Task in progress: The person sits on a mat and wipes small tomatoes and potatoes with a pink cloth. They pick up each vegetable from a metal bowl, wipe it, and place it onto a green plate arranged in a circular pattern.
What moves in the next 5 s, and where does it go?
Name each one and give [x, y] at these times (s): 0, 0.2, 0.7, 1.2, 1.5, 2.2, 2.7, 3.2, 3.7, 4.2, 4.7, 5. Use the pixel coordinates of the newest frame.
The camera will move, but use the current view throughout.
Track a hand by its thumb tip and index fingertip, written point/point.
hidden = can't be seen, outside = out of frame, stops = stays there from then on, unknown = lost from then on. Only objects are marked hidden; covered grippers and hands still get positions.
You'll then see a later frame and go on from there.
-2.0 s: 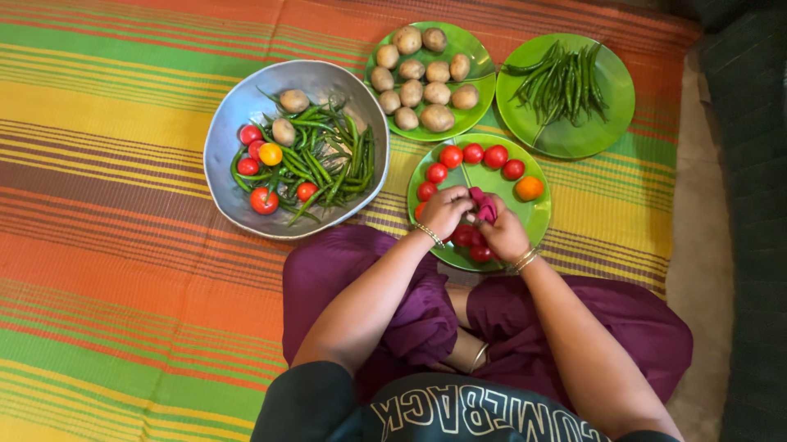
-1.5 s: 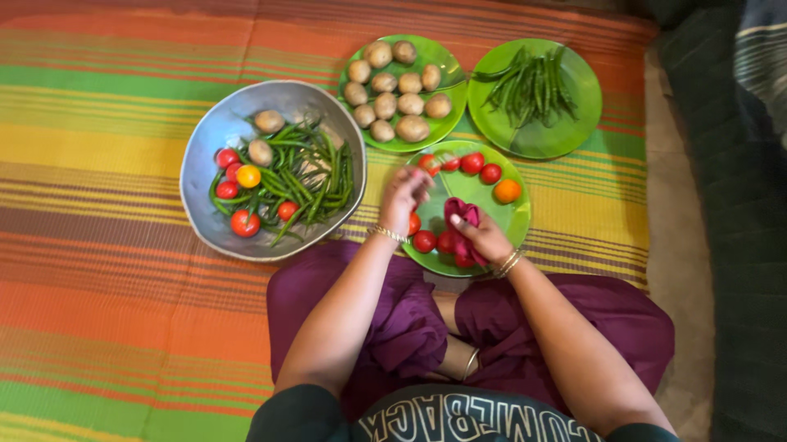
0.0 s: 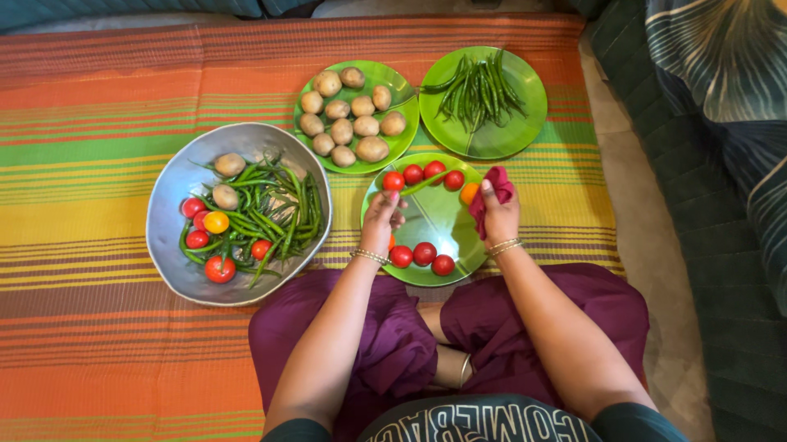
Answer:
pink cloth: [492, 196] [441, 223] [477, 202] [444, 231] [462, 216] [431, 245] [434, 249] [429, 248] [415, 222] [442, 224] [406, 203] [418, 210]
green chili: [424, 184] [430, 189] [444, 202] [458, 214] [433, 212] [441, 257] [435, 226] [430, 237] [417, 201] [426, 182] [444, 175] [429, 187]
left hand: [394, 196]/[399, 197] [430, 225]/[433, 214] [400, 207]/[400, 197] [433, 234]/[437, 234] [417, 216]/[416, 218] [429, 220]/[425, 222] [423, 217]/[433, 209] [431, 223]/[432, 216] [387, 201]/[403, 198] [418, 214]/[430, 211] [390, 204]/[388, 195] [406, 218]/[412, 200]
right hand: [482, 182]/[486, 181] [439, 215]/[427, 211] [467, 196]/[470, 186] [434, 229]/[430, 217] [451, 207]/[454, 198] [427, 232]/[426, 200] [432, 223]/[425, 211] [446, 209]/[445, 201] [439, 216]/[437, 206] [444, 217]/[439, 207] [456, 199]/[447, 200] [442, 209]/[437, 207]

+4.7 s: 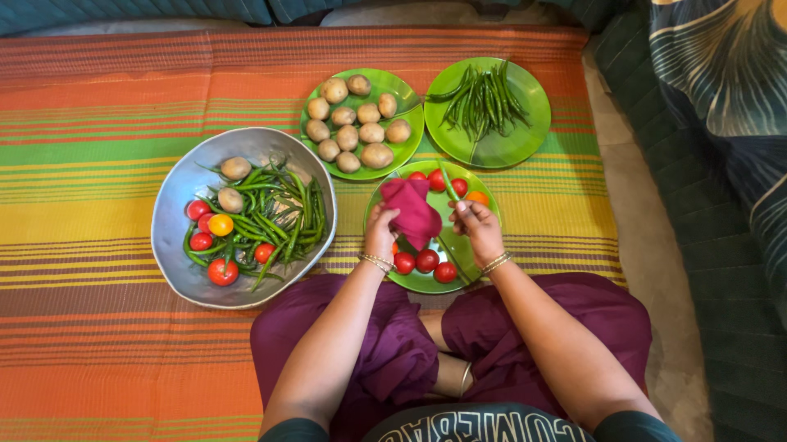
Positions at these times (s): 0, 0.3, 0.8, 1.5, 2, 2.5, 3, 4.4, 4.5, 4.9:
pink cloth: [411, 210] [422, 217] [417, 230] [350, 211] [423, 234] [379, 207] [316, 179] [404, 186] stops
green chili: [449, 183] [433, 195] [419, 201] [399, 242] [417, 204] [416, 242] [479, 135] hidden hidden hidden
left hand: [395, 211]/[392, 202] [410, 225]/[417, 208] [433, 227]/[440, 220] [332, 188]/[352, 197] [439, 233]/[439, 229] [384, 190]/[393, 199] [314, 162]/[328, 170] [374, 170]/[411, 177] stops
right hand: [460, 207]/[451, 208] [447, 217]/[441, 215] [429, 242]/[431, 248] [421, 255]/[424, 266] [435, 246]/[429, 246] [424, 248]/[429, 261] [484, 156]/[486, 162] [249, 197]/[254, 195] [271, 206]/[277, 203] [286, 223]/[295, 214]

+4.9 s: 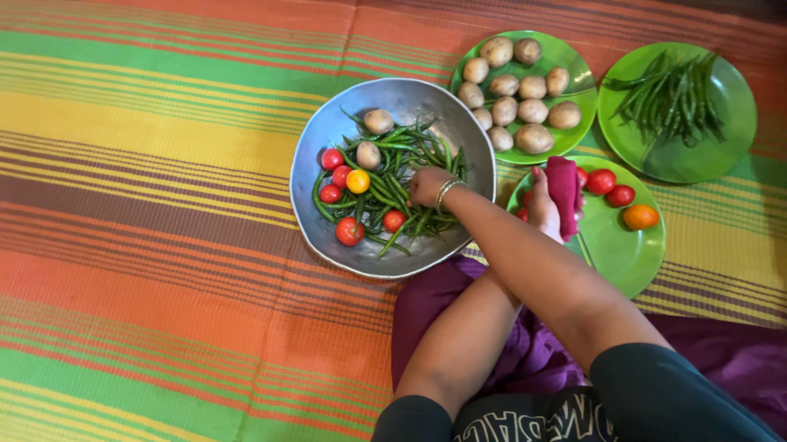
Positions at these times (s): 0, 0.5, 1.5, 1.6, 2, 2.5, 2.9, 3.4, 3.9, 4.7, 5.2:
pink cloth: [562, 193] [550, 184] [542, 370] [554, 398] outside outside outside outside [645, 417] [512, 211] [491, 198]
green chili: hidden [526, 124] outside outside outside hidden outside outside outside [554, 244] [626, 180]
left hand: [534, 169]/[578, 180] [525, 167]/[557, 154] [535, 335]/[558, 347] [538, 359]/[568, 376] outside outside outside outside [573, 411]/[700, 333] [503, 182]/[520, 204] [464, 183]/[494, 169]
right hand: [409, 204]/[416, 196] [524, 135]/[516, 135] outside outside outside unknown

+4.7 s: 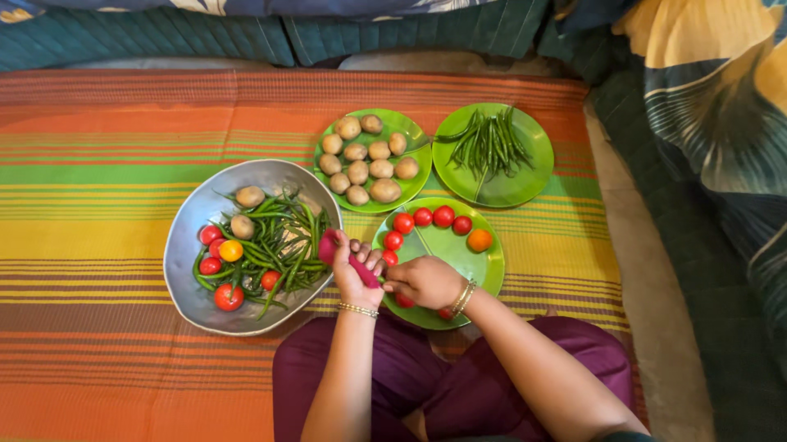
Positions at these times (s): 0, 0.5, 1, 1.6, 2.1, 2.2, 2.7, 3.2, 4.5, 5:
pink cloth: [348, 257] [325, 248] [386, 243] [318, 252] [379, 240] [389, 249] [311, 250] [310, 245] [367, 242] [386, 250]
green chili: [380, 280] [419, 219] [375, 229] [368, 281] [390, 228] [383, 224] [371, 275] [471, 141] hidden hidden
left hand: [336, 233]/[354, 250] [295, 239]/[326, 223] [382, 249]/[405, 228] [298, 239]/[325, 251] [371, 235]/[384, 225] [399, 239]/[403, 232] [302, 235]/[318, 242] [301, 231]/[315, 236] [364, 233]/[380, 236] [382, 236]/[394, 238]
right hand: [388, 290]/[397, 285] [437, 242]/[434, 252] [398, 266]/[400, 281] [386, 294]/[400, 297] [405, 254]/[406, 260] [403, 265]/[404, 265] [402, 290]/[402, 295] [482, 161]/[487, 162] [493, 138]/[497, 131] [370, 199]/[362, 189]

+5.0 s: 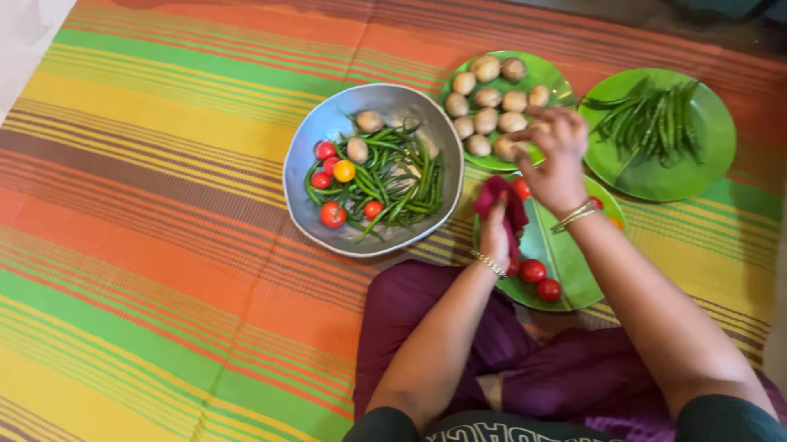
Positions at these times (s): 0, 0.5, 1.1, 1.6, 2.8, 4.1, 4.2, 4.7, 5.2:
pink cloth: [503, 211] [516, 215] [517, 220] [519, 219] [516, 207] [526, 211] [525, 208] [544, 218] [532, 219]
green chili: hidden hidden hidden [595, 191] hidden [564, 168] [578, 165] [580, 166] [552, 176]
left hand: [504, 195]/[515, 201] [516, 211]/[525, 216] [521, 214]/[529, 219] [523, 220]/[530, 213] [525, 225]/[512, 197] [537, 206]/[522, 194] [537, 206]/[521, 193] [534, 209]/[519, 200] [514, 204]/[499, 201]
right hand: [518, 153]/[515, 140] [392, 237]/[382, 234] [380, 238]/[383, 234] [639, 213]/[642, 208] [562, 244]/[553, 231] [568, 205]/[556, 206] [578, 201]/[564, 200] [582, 201]/[566, 198] [561, 211]/[550, 207]

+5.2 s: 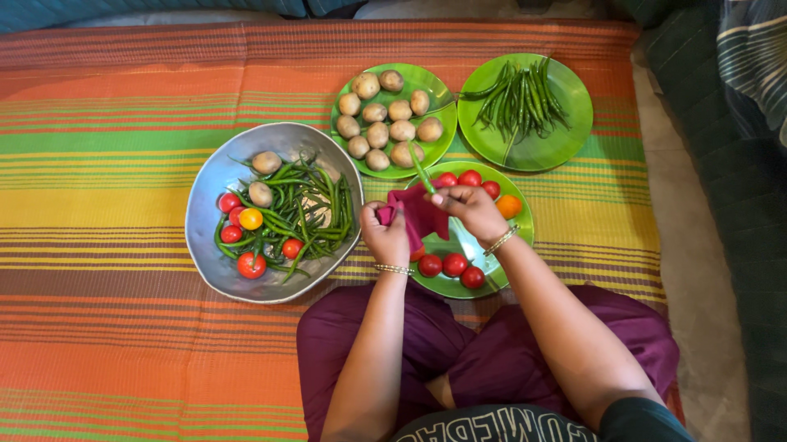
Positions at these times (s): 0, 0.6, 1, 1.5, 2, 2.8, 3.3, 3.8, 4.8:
pink cloth: [418, 214] [420, 191] [417, 213] [399, 204] [403, 205] [374, 225] [351, 212] [389, 219] [394, 214]
green chili: [421, 171] [420, 178] [424, 174] [401, 177] [399, 184] [395, 236] [417, 188] [404, 224] [385, 208]
left hand: [401, 205]/[386, 206] [438, 219]/[428, 200] [425, 208]/[403, 187] [407, 207]/[405, 194] [367, 201]/[409, 183] [351, 206]/[365, 209] [309, 215]/[336, 192] [388, 204]/[392, 202] [401, 206]/[405, 200]
right hand: [437, 199]/[430, 198] [435, 204]/[426, 203] [443, 197]/[428, 200] [425, 210]/[415, 204] [413, 219]/[421, 219] [409, 246]/[416, 241] [455, 209]/[451, 209] [414, 235]/[422, 226] [415, 229]/[420, 215]

